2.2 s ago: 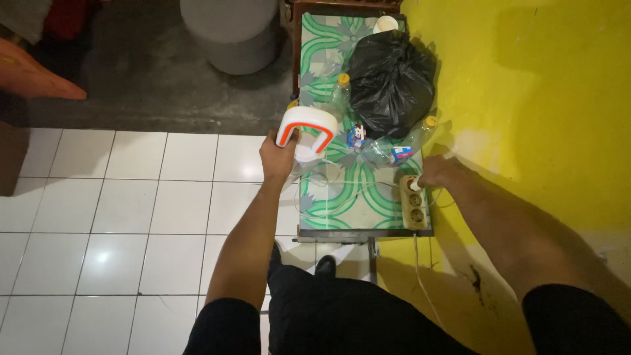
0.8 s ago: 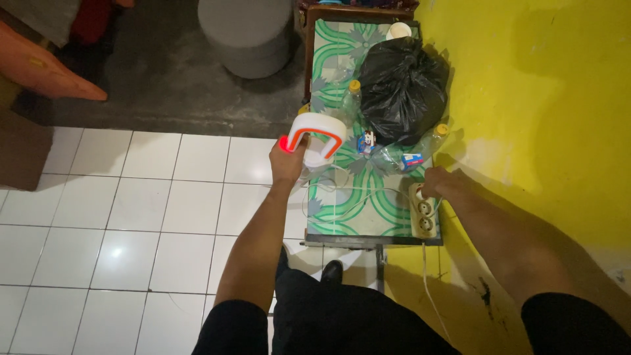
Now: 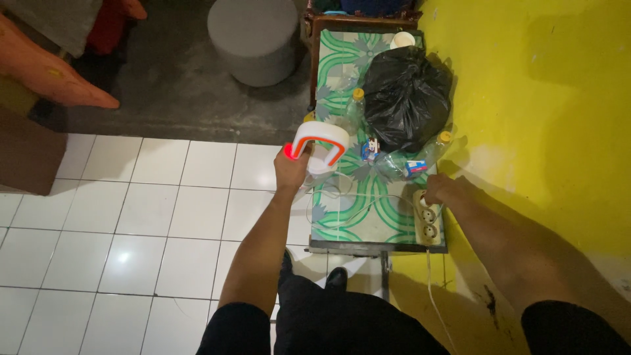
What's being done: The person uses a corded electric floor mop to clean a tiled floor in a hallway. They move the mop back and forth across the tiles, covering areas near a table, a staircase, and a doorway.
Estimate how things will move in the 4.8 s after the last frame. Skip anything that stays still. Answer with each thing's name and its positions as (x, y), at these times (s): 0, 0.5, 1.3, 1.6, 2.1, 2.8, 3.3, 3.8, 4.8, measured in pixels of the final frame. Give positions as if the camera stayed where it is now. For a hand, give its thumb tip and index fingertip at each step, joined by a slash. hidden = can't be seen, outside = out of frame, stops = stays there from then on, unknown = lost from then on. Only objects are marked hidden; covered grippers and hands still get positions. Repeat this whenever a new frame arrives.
white and orange electric mop: (320, 150) (312, 136) (276, 131) (255, 138) (222, 163) (202, 203) (246, 219) (271, 241) (252, 234)
white power plug with cord: (425, 200) (419, 192) hidden hidden hidden hidden (443, 209) stops
left hand: (311, 145)/(304, 151) (303, 131)/(296, 136) (271, 121)/(267, 122) (254, 125)/(251, 125) (220, 148)/(216, 151) (204, 188)/(193, 189) (251, 222)/(223, 223) (298, 244)/(295, 241) (282, 233)/(285, 232)
right hand: (426, 203)/(435, 192) (410, 181)/(418, 174) (245, 95)/(270, 98) (218, 104)/(234, 112) (184, 131)/(203, 142) (176, 182)/(180, 186) (227, 197)/(246, 209) (258, 220)/(269, 231) (239, 215)/(246, 224)

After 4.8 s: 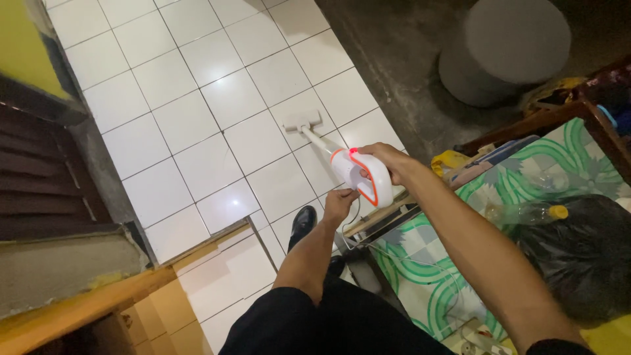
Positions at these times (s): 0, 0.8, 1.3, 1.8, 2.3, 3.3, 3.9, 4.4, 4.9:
white and orange electric mop: (350, 172) (353, 157) (352, 168) (350, 160) (347, 126) (332, 121) (337, 119) stops
left hand: (358, 193)/(359, 195) (368, 187)/(362, 185) (340, 165)/(349, 169) (345, 150)/(356, 158) (344, 125)/(356, 135) (332, 125)/(343, 135) (336, 122)/(348, 129) (335, 118)/(352, 124) (335, 119)/(352, 125)
right hand: (361, 150)/(354, 160) (365, 139)/(361, 135) (366, 170)/(361, 157) (367, 170)/(361, 150) (365, 131)/(357, 115) (348, 132)/(343, 117) (355, 126)/(348, 116) (355, 124)/(349, 116) (357, 126)/(348, 107)

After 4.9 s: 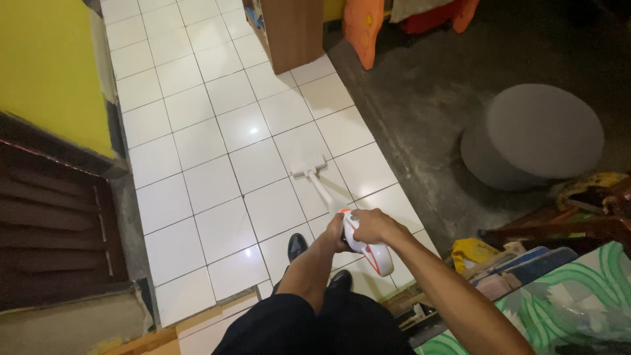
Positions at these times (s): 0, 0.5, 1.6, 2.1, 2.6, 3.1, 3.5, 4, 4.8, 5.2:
white and orange electric mop: (346, 215) (346, 209) (349, 195) (337, 180) (330, 156) (331, 145) (344, 159) (377, 180) (385, 168) (376, 155)
left hand: (344, 213)/(361, 219) (344, 207)/(358, 212) (348, 188)/(360, 194) (340, 179)/(349, 183) (331, 163)/(330, 165) (333, 167)/(339, 150) (358, 175)/(357, 160) (398, 193)/(385, 186) (405, 184)/(391, 177) (398, 168)/(385, 164)
right hand: (360, 237)/(353, 214) (360, 219)/(358, 209) (361, 205)/(361, 196) (346, 195)/(346, 182) (335, 169)/(339, 159) (339, 154)/(341, 146) (353, 171)/(354, 164) (397, 194)/(393, 192) (405, 183)/(401, 181) (396, 171)/(390, 167)

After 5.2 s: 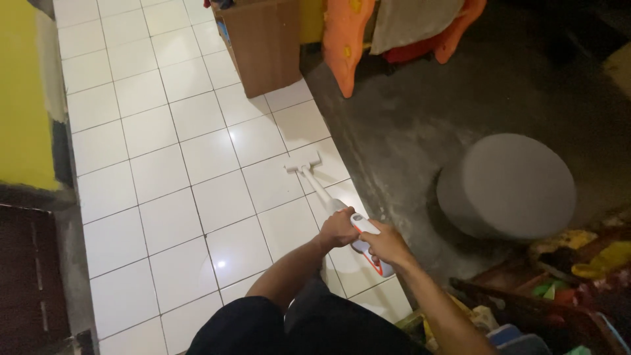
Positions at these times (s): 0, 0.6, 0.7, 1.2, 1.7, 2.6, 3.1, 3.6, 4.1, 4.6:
white and orange electric mop: (342, 213) (315, 173) (311, 165) (304, 162) (327, 176) (340, 182) (314, 167) (278, 136) (268, 130) (280, 137)
left hand: (366, 227)/(352, 219) (337, 188)/(329, 180) (330, 181)/(324, 174) (322, 180)/(316, 169) (345, 191)/(338, 183) (360, 194)/(348, 187) (333, 182)/(322, 174) (298, 158)/(295, 149) (290, 151)/(287, 144) (303, 158)/(298, 147)
right hand: (362, 237)/(357, 229) (334, 192)/(330, 185) (328, 183)/(325, 173) (316, 179)/(313, 169) (344, 191)/(340, 190) (361, 191)/(357, 191) (330, 177)/(327, 175) (290, 149)/(286, 148) (277, 144)/(277, 138) (293, 151)/(291, 149)

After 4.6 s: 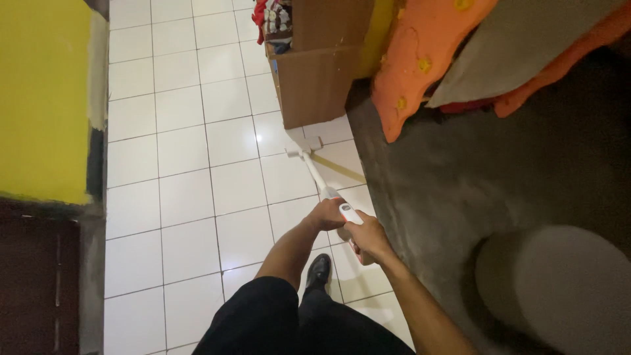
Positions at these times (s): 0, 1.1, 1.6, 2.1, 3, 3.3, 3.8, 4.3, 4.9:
white and orange electric mop: (333, 199) (372, 272) (365, 253) (360, 203) (351, 176) (365, 198) (386, 227) (402, 231) (383, 188)
left hand: (352, 222)/(346, 206) (391, 294)/(380, 273) (385, 273)/(373, 258) (379, 224)/(369, 214) (370, 196)/(362, 184) (383, 218)/(374, 208) (408, 248)/(395, 237) (425, 252)/(412, 237) (403, 209)/(393, 200)
right hand: (348, 224)/(345, 218) (395, 307)/(390, 295) (385, 284)/(380, 276) (379, 228)/(374, 219) (368, 198)/(364, 188) (384, 224)/(379, 213) (412, 256)/(405, 242) (433, 258)/(425, 244) (410, 212)/(402, 203)

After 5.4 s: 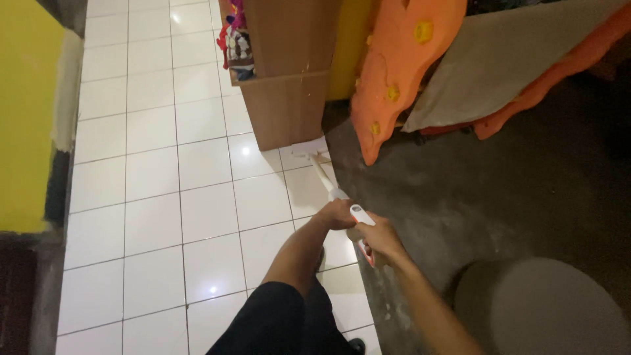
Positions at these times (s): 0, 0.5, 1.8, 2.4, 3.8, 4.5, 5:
white and orange electric mop: (341, 200) (342, 219) (367, 258) (339, 233) (339, 247) (359, 280) (327, 273)
left hand: (360, 221)/(356, 207) (366, 241)/(357, 229) (391, 280)/(378, 271) (359, 253)/(350, 237) (365, 270)/(351, 256) (385, 299)/(362, 281) (354, 291)/(336, 274)
right hand: (361, 225)/(355, 215) (363, 248)/(358, 235) (399, 292)/(390, 275) (358, 264)/(353, 254) (362, 278)/(358, 266) (386, 307)/(382, 296) (352, 303)/(348, 291)

